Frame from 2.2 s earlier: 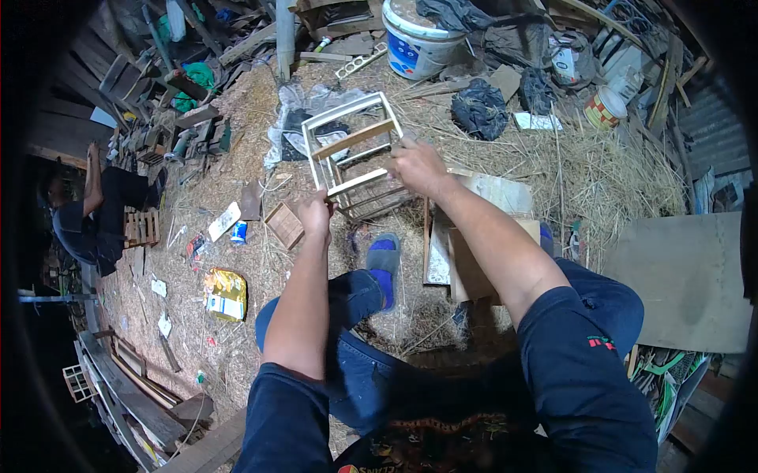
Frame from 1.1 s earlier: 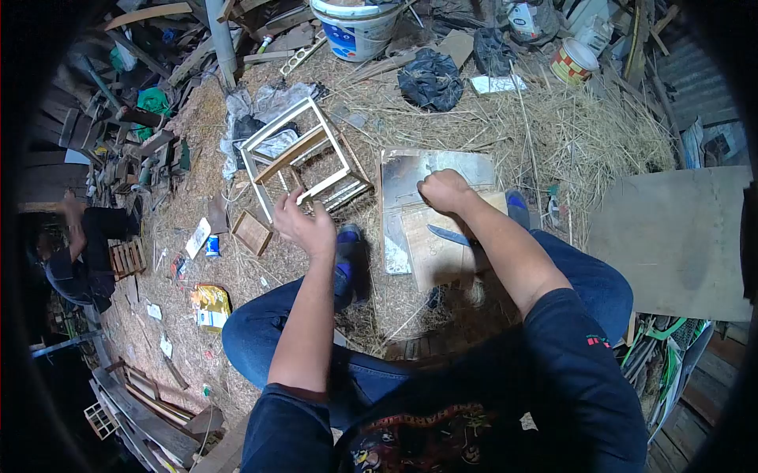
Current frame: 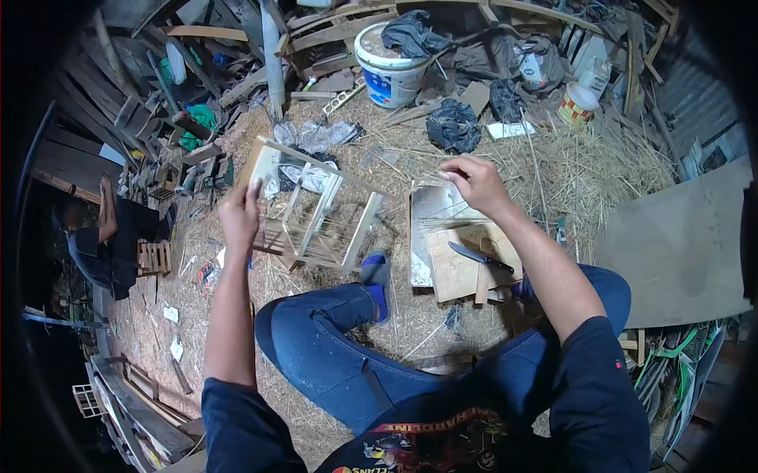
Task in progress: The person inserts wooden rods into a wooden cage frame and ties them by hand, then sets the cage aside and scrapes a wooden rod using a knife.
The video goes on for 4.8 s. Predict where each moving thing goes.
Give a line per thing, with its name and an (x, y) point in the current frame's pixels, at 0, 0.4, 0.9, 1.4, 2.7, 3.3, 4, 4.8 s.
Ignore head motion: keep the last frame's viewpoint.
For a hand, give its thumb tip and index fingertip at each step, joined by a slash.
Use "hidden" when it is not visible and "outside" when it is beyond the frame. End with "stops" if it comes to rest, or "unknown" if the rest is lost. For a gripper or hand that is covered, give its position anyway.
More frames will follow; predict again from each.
wooden cage frame: (310, 207) (342, 202) (438, 222) (447, 241) (420, 246) (430, 242) (437, 244) (444, 244)
thin wooden rod: (426, 169) (467, 169) (510, 196) (486, 219) (499, 250) (472, 225) (470, 221) (473, 217)
left hand: (253, 187)/(252, 185) (236, 186)/(252, 202) (335, 194)/(350, 207) (365, 217)/(375, 227) (355, 222)/(347, 211) (390, 216)/(389, 210) (425, 228)/(418, 226) (423, 231)/(413, 228)
right hand: (449, 176)/(444, 168) (482, 179)/(481, 186) (527, 201)/(527, 201) (497, 223)/(493, 217) (469, 241)/(472, 240) (469, 224)/(478, 225) (473, 221)/(479, 221) (482, 217)/(490, 218)

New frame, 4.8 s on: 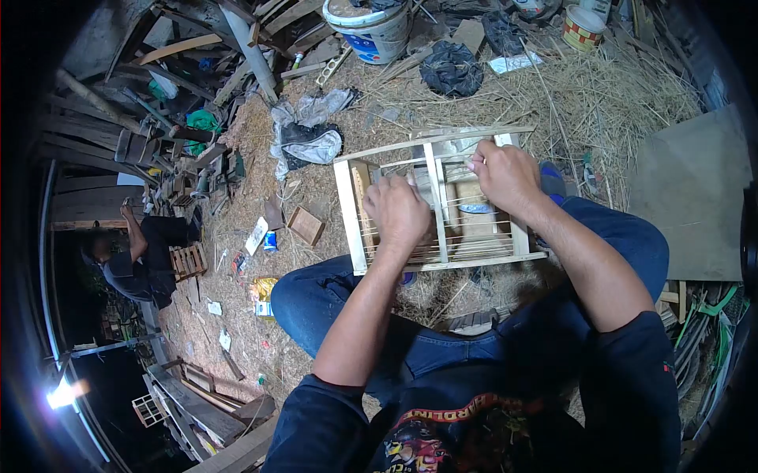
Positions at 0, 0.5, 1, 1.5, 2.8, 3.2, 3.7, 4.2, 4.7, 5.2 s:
wooden cage frame: (435, 201) (432, 200) (418, 201) (410, 202) (412, 203) (416, 204) (418, 206) (424, 207) stops
thin wooden rod: (464, 164) (500, 185) (514, 187) (488, 187) (486, 191) (479, 191) (463, 194) (463, 196) (456, 196) (454, 195)
left hand: (411, 189)/(401, 187) (437, 199)/(420, 189) (410, 213)/(396, 198) (399, 218)/(393, 207) (406, 218)/(398, 208) (331, 199)/(314, 193) (342, 200)/(343, 203) (345, 195)/(347, 199) stops
right hand: (473, 164)/(484, 163) (467, 171)/(476, 172) (452, 194)/(453, 191) (442, 196)/(445, 192) (439, 198)/(443, 191) (451, 193)/(456, 192) (445, 195)/(456, 193) (443, 196)/(455, 193) (436, 195)/(447, 194) (450, 192)/(459, 191)

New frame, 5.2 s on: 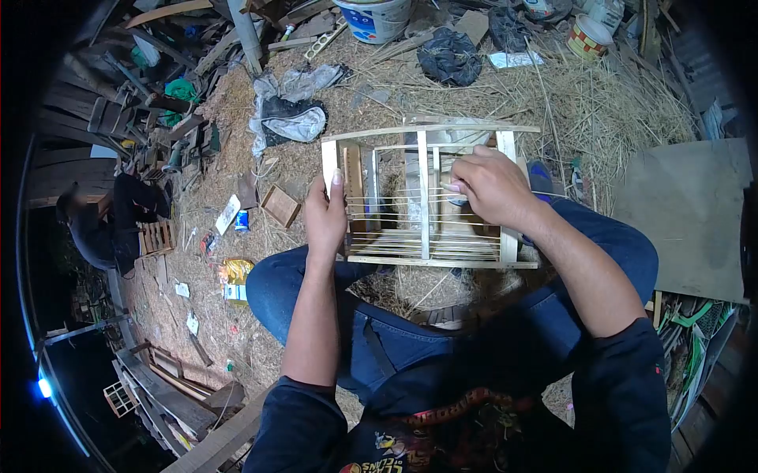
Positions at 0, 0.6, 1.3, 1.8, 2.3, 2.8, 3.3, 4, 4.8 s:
wooden cage frame: (423, 197) (429, 198) (427, 198) (426, 196) (428, 199) (415, 196) (410, 200) (415, 193) (406, 204)
thin wooden rod: (459, 189) (454, 190) (452, 189) (448, 188) (440, 191) (445, 188) (443, 188) (478, 192) (560, 166)
left hand: (337, 176)/(339, 182) (339, 174)/(344, 175) (336, 170)/(347, 166) (336, 169)/(347, 177) (334, 170)/(343, 171) (330, 157)/(333, 171) (331, 153)/(329, 167) (334, 145)/(335, 159) (322, 144)/(329, 165)
right hand: (455, 186)/(465, 185) (423, 189)/(421, 178) (422, 180)/(415, 178) (418, 182)/(414, 180) (445, 176)/(456, 165) (525, 199)/(532, 195) (520, 203)/(529, 205) (567, 214)/(578, 220) (623, 221)/(628, 237)

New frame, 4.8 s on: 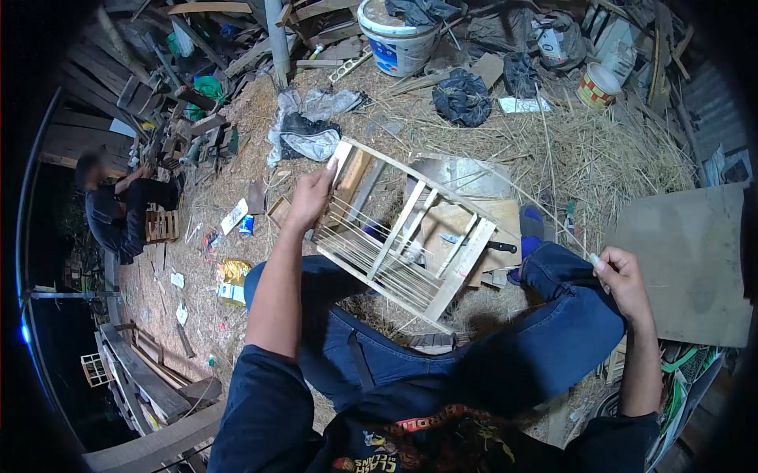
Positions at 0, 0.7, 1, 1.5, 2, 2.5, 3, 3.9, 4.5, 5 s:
wooden cage frame: (400, 232) (314, 164) (316, 170) (329, 163) (343, 168) stops
thin wooden rod: (539, 209) (472, 196) (417, 168) (383, 174) (397, 181) (372, 165) (380, 166) (318, 274) (307, 311) (303, 304)
black-handled knife: (486, 244) (486, 244) (486, 244) (486, 244) (486, 244) (486, 244) (474, 245) (402, 216) (311, 270) (311, 265)
left hand: (333, 167)/(336, 187) (275, 146)/(266, 150) (316, 155)/(305, 160) (346, 160)/(333, 161) (364, 167)/(353, 161) (373, 179)/(380, 171) (379, 194)/(386, 172) (317, 296)/(321, 269) (303, 326)/(307, 314) (301, 312)/(304, 308)
right hand: (593, 262)/(598, 277) (546, 251)/(547, 263) (477, 250)/(476, 258) (436, 251)/(435, 259) (405, 255)/(406, 257) (439, 235)/(447, 226) (474, 249)/(476, 241) (411, 230)/(407, 217) (346, 276)/(312, 260) (341, 270)/(313, 255)

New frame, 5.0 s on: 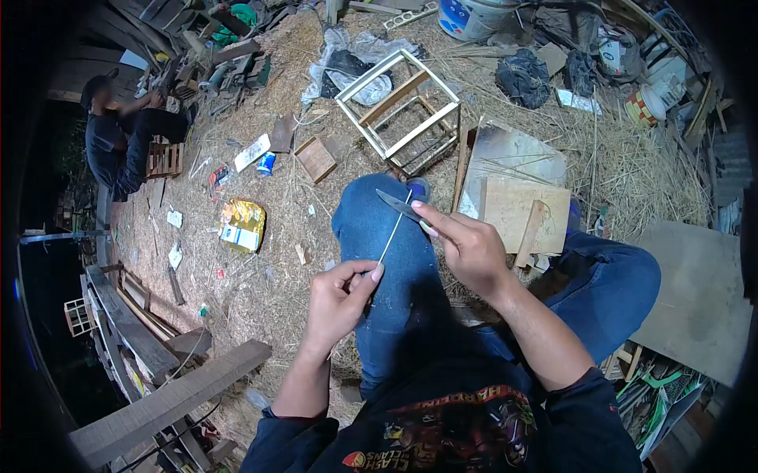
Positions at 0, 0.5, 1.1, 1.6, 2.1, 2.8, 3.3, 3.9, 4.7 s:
thin wooden rod: (379, 264) (372, 263) (375, 264) (361, 272) (357, 275) stops
black-handled knife: (416, 216) (424, 203) (421, 207) (417, 207) (402, 223) (412, 216) (403, 223) (404, 224) (399, 233)
left hand: (377, 273)/(377, 268) (369, 270)/(369, 265) (377, 261)/(386, 270) (365, 258)/(376, 267) stops
right hand: (441, 229)/(415, 205) (436, 221)/(418, 198) (433, 224)/(416, 202) (434, 224)/(414, 201) (428, 239)/(405, 219) (436, 234)/(413, 213) (425, 239)/(405, 219) (425, 239)/(408, 216) (424, 247)/(406, 226)

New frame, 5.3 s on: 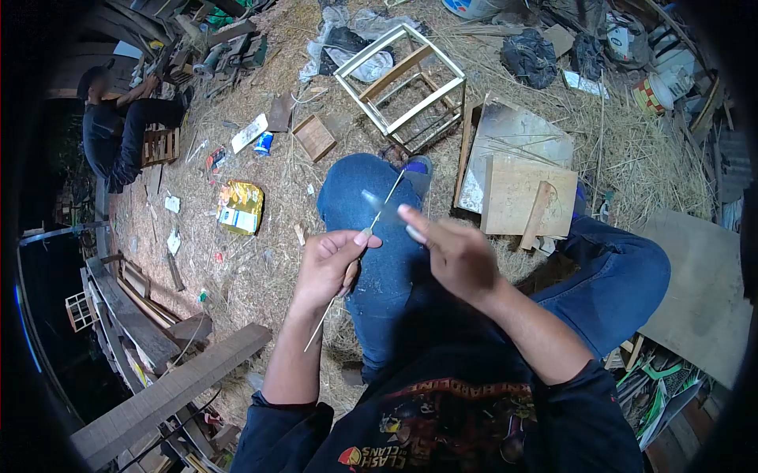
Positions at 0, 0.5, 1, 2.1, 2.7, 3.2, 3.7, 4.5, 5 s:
thin wooden rod: (355, 258) (357, 258) (357, 259) (356, 257) (362, 253) (366, 249) (365, 250) (369, 237) (369, 234)
black-handled knife: (400, 219) (396, 230) (394, 230) (393, 227) (387, 237) (385, 246) (384, 242) (388, 225) (384, 239)
left hand: (363, 233)/(376, 245) (365, 236)/(377, 247) (366, 236)/(379, 245) (358, 254)/(368, 265) (359, 256)/(370, 269) (362, 255)/(373, 264) (360, 257)/(371, 270) (360, 255)/(364, 262) (361, 255)/(363, 261)
right hand: (427, 231)/(406, 207) (423, 240)/(400, 221) (427, 245)/(399, 222) (421, 240)/(395, 214) (418, 252)/(392, 230) (418, 257)/(387, 235) (410, 255)/(385, 235) (416, 243)/(392, 218) (417, 249)/(387, 228)

